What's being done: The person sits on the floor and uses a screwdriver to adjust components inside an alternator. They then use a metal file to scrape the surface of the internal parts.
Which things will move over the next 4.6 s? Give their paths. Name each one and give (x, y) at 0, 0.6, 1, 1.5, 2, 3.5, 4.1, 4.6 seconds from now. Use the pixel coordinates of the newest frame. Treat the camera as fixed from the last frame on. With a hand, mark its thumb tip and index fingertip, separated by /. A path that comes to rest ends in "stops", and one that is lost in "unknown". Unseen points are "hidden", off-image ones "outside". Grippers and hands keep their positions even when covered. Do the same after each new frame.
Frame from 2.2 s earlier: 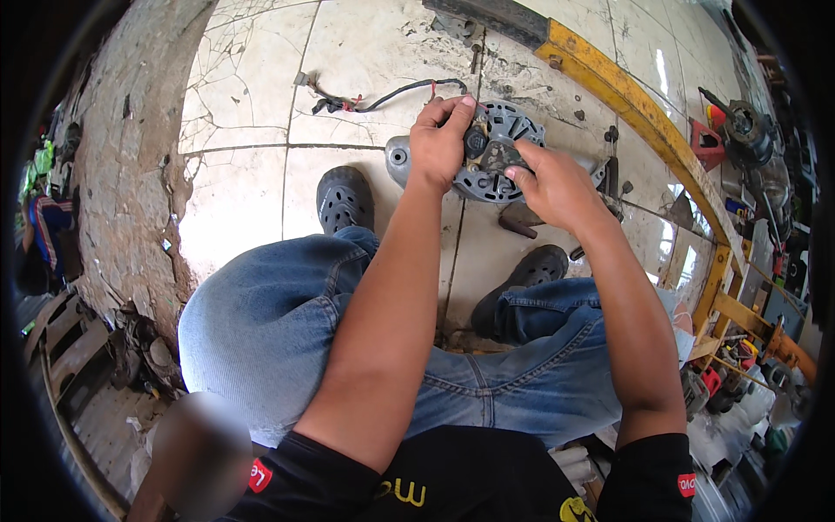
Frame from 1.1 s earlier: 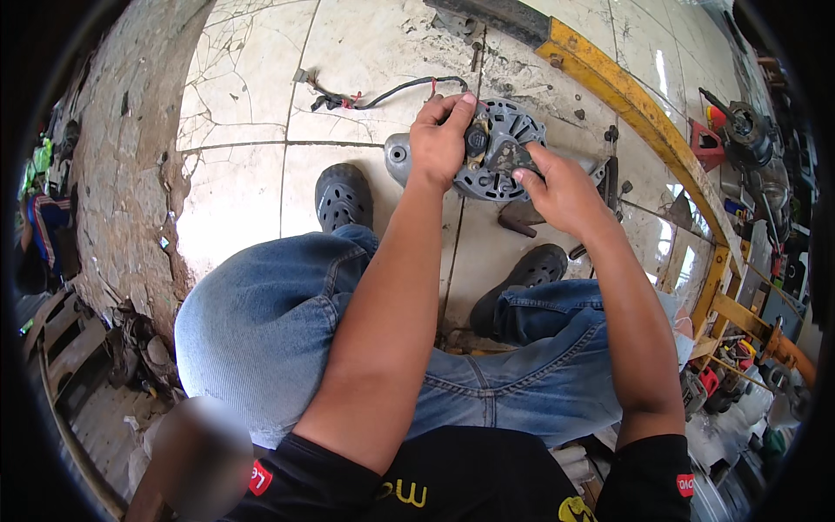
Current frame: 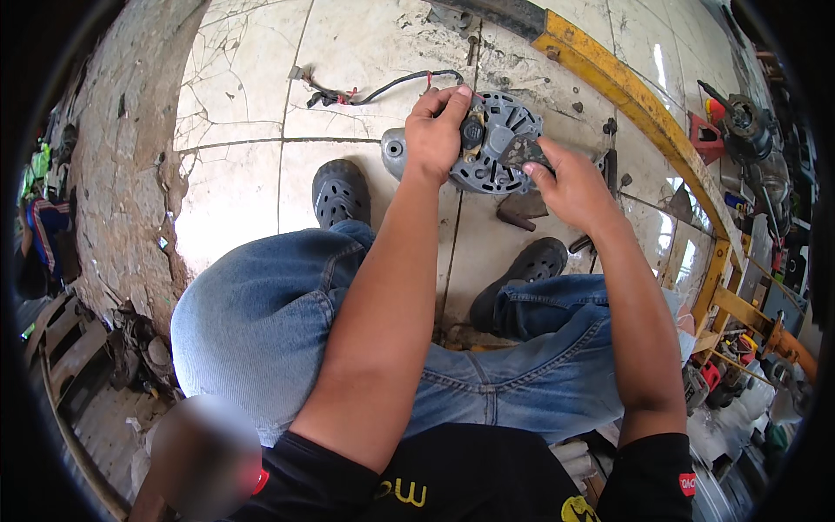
flat metal scraper: (526, 153) (526, 153) (524, 153) (527, 155) (533, 156) (549, 144) (532, 150) (523, 166)
left hand: (463, 90)/(466, 98) (463, 91)/(466, 99) (462, 91)/(466, 98) (463, 90)/(467, 98) (462, 90)/(468, 98) (456, 91)/(461, 97) (455, 107)/(443, 111) (460, 124)/(431, 131)
right hand: (527, 168)/(534, 157) (527, 169)/(534, 157) (527, 168)/(534, 157) (527, 168)/(534, 157) (533, 171)/(542, 164) (545, 156)/(554, 152) (531, 167)/(538, 144) (531, 188)/(528, 160)

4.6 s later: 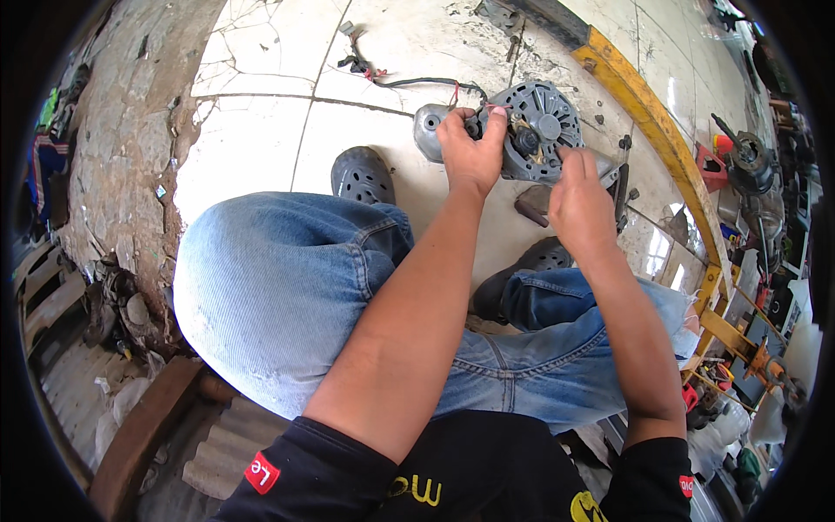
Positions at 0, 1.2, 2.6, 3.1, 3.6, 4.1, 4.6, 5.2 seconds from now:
grey alternator with wire lead: (535, 130) (535, 131) (535, 131) (534, 131) (536, 132) (530, 130) (518, 128) (523, 133)
flat metal scraper: (556, 159) (550, 157) (543, 155) (535, 152) (541, 152) (606, 135) (599, 152) (562, 163)
left hand: (501, 110)/(468, 114) (500, 116)/(469, 114) (501, 119)/(469, 117) (499, 119)/(468, 117) (502, 120)/(471, 116) (496, 103)/(463, 102) (495, 104)/(467, 81) (485, 163)/(462, 106)
right hand: (560, 181)/(561, 154) (562, 182)/(557, 150) (551, 187)/(550, 154) (546, 182)/(545, 152) (550, 185)/(549, 153) (604, 158)/(609, 133) (603, 169)/(607, 157) (560, 174)/(567, 171)

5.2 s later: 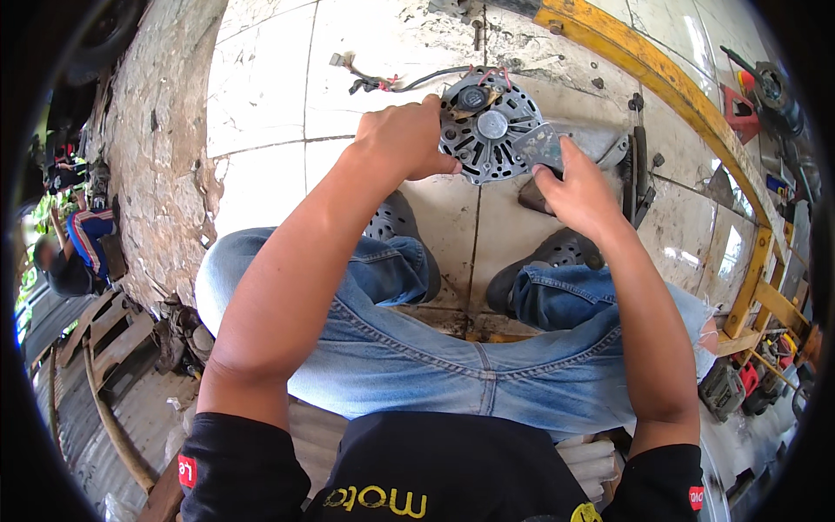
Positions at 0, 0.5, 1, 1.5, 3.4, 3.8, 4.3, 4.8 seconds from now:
flat metal scraper: (541, 149) (564, 129) (558, 135) (561, 131) (533, 144) (540, 135) stops
left hand: (453, 171)/(422, 119) (479, 169)/(430, 89) (473, 157)/(442, 78) (481, 156)/(450, 81) (459, 146)/(436, 118) (460, 145)/(439, 117) stops
right hand: (539, 163)/(552, 156) (558, 145)/(571, 140) (554, 154)/(565, 145) (558, 145)/(565, 134) (534, 158)/(540, 142) (537, 154)/(549, 145) stops

